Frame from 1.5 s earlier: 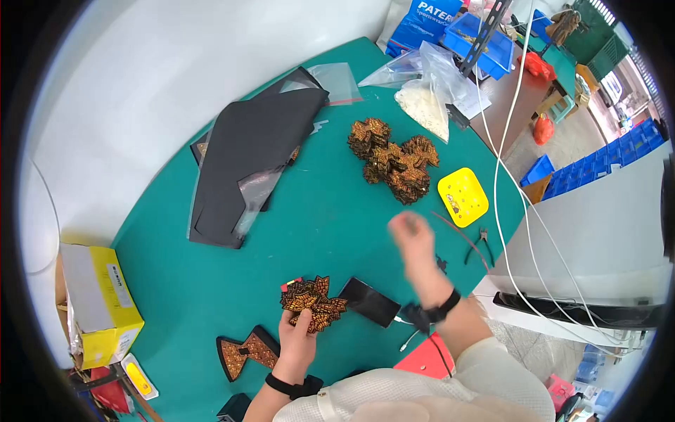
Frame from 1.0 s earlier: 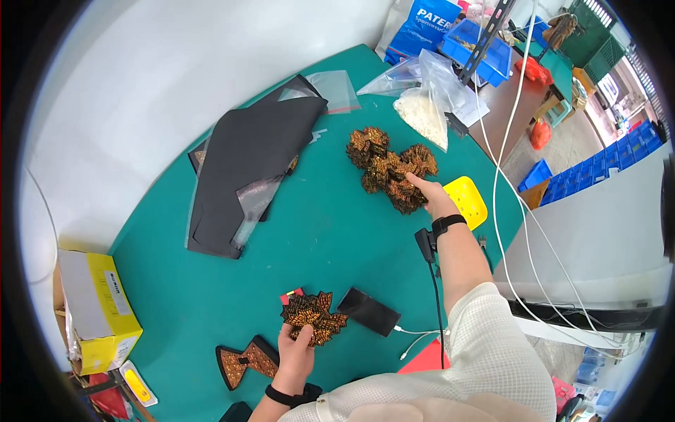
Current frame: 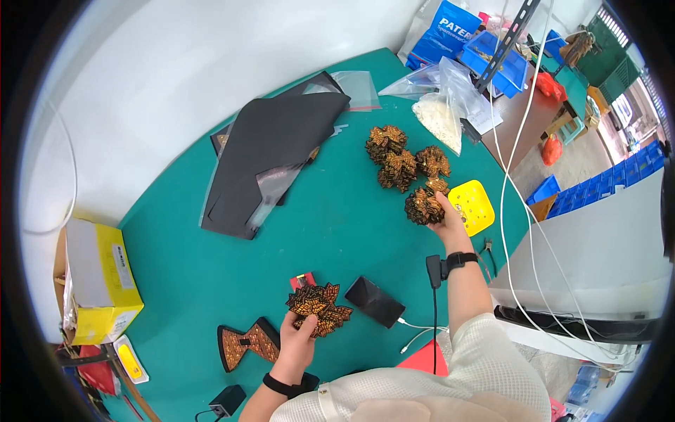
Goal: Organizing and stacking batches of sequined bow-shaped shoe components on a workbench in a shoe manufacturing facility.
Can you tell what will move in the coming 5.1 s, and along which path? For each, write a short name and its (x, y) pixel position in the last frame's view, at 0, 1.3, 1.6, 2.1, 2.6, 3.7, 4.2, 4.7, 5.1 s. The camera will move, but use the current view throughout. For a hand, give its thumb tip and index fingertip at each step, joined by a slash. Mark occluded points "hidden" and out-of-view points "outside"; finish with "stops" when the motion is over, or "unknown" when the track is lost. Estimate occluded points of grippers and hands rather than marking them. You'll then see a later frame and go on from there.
thin stack of small gold sequined bows: (319, 308) outside outside outside outside hidden hidden hidden outside
stack of small copper sequined bows: (425, 204) outside outside outside outside outside (139, 418) stops
left hand: (311, 316)/(308, 303) outside outside outside outside unknown
right hand: (437, 193)/(434, 192) outside outside outside outside outside (135, 415)/(138, 409) (137, 413)/(139, 407) (141, 416)/(142, 411)

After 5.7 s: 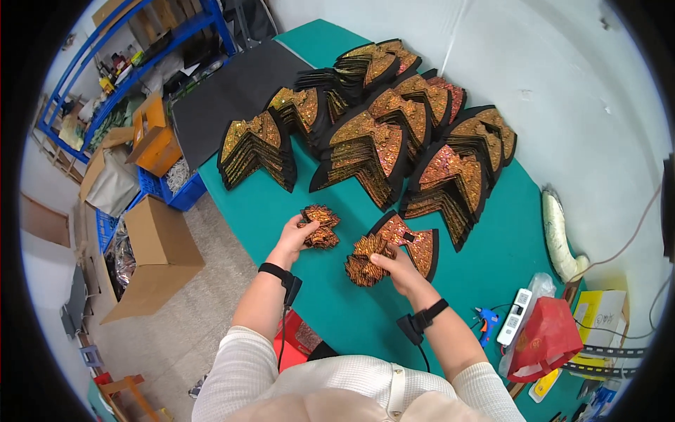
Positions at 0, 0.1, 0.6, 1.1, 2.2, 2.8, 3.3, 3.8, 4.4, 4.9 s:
thin stack of small gold sequined bows: (320, 227) (323, 222) (340, 199) (309, 219) (311, 230) (317, 231) (317, 231) (317, 231) hidden hidden
stack of small copper sequined bows: (368, 262) (362, 249) (359, 228) (347, 231) (338, 222) (342, 222) (342, 222) (342, 222) hidden hidden
left hand: (319, 221)/(304, 216) (322, 217)/(309, 212) (336, 200)/(320, 194) (299, 220)/(296, 214) (303, 238)/(283, 227) (304, 235)/(281, 226) (342, 296)/(336, 273) (380, 378)/(400, 360) (377, 348)/(391, 334) (412, 387)/(435, 370)
right hand: (374, 257)/(381, 246) (367, 244)/(380, 238) (360, 220)/(371, 219) (348, 228)/(357, 221) (335, 225)/(346, 199) (355, 229)/(374, 204) (378, 362)/(382, 352) outside outside/(269, 421) outside

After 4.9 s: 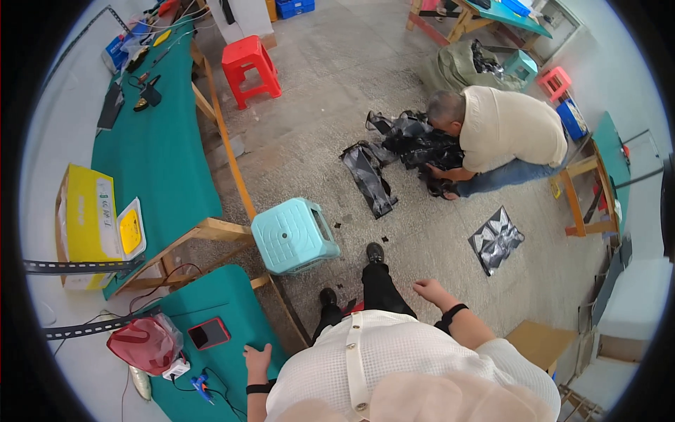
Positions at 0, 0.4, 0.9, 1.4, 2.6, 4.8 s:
left hand: (269, 347)/(245, 347) (267, 345)/(253, 350) (271, 352)/(263, 358) (307, 276)/(306, 282) (185, 61)/(184, 68) (152, 68)/(151, 75)
right hand: (413, 288)/(415, 288) (471, 252)/(471, 258) (431, 193)/(433, 199) (364, 106)/(369, 112) (200, 43)/(204, 48) (148, 56)/(149, 55)

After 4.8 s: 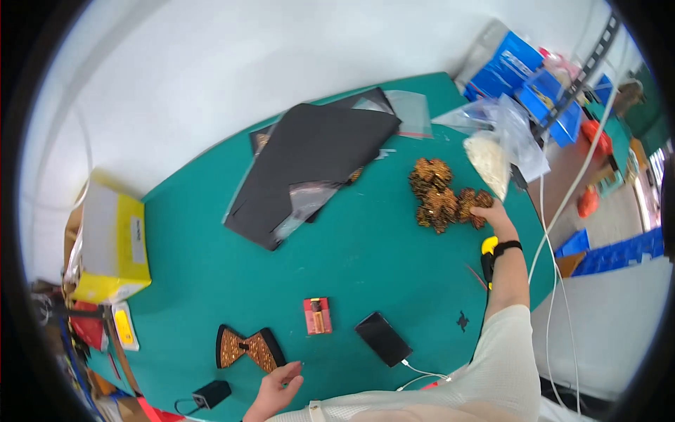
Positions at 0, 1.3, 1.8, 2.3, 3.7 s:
stack of small gold sequined bows: (475, 208) (436, 266) (183, 354) (198, 346) (268, 345)
left hand: (297, 380)/(293, 366) (325, 362)/(323, 339) (251, 366)/(255, 327) (228, 360)/(234, 343) (261, 360)/(265, 344)
right hand: (472, 210)/(482, 197) (466, 260)/(462, 243) (270, 356)/(272, 319) (253, 263)/(260, 247) (433, 205)/(447, 209)

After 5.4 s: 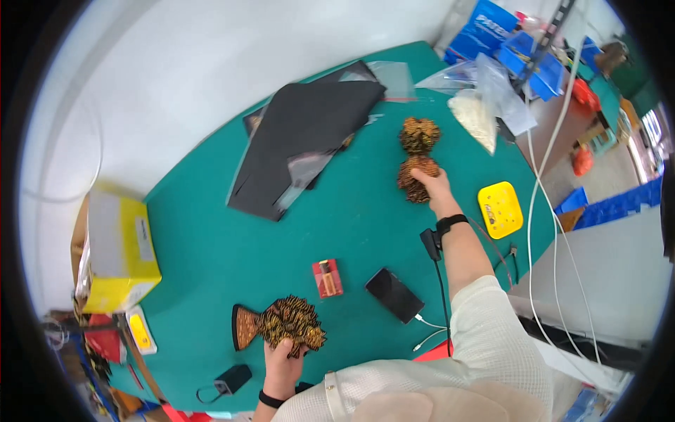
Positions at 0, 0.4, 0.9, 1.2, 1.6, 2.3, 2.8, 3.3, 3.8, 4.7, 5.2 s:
stack of small gold sequined bows: (291, 325) (288, 354) outside outside outside outside outside outside outside outside (126, 413)
stack of small gold sequined bows: (419, 178) (405, 223) (324, 400) outside outside outside outside outside hidden outside (121, 419)
left hand: (288, 338)/(286, 315) (281, 369)/(285, 340) outside/(254, 421) outside outside outside outside outside outside outside (124, 414)/(125, 411)
right hand: (415, 171)/(428, 163) (421, 207)/(415, 201) (343, 383)/(340, 363) outside/(276, 412) outside outside outside outside outside outside (126, 413)/(127, 410)

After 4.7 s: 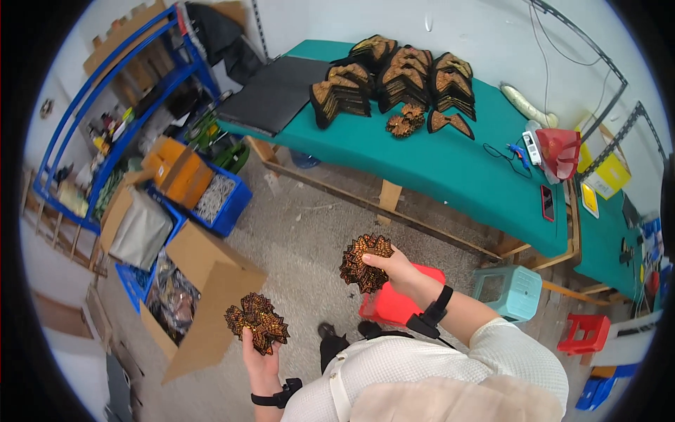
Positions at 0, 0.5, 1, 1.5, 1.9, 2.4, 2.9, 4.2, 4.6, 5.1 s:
stack of small gold sequined bows: (256, 322) (269, 198) (348, 148) (373, 141) (369, 140) (374, 136) (382, 137) (378, 140) (384, 139) (385, 132)
stack of small gold sequined bows: (367, 263) (370, 213) (414, 166) (421, 157) (426, 151) (423, 148) (424, 144) (425, 149) stops
left hand: (243, 327)/(253, 315) (261, 193)/(272, 193) (345, 142)/(350, 146) (371, 134)/(372, 141) (368, 135)/(367, 140) (376, 133)/(374, 137) (383, 133)/(381, 138) (378, 135)/(376, 140) (384, 134)/(382, 139) (385, 128)/(382, 131)
right hand: (367, 256)/(365, 248) (373, 206)/(376, 202) (417, 160)/(422, 161) unknown

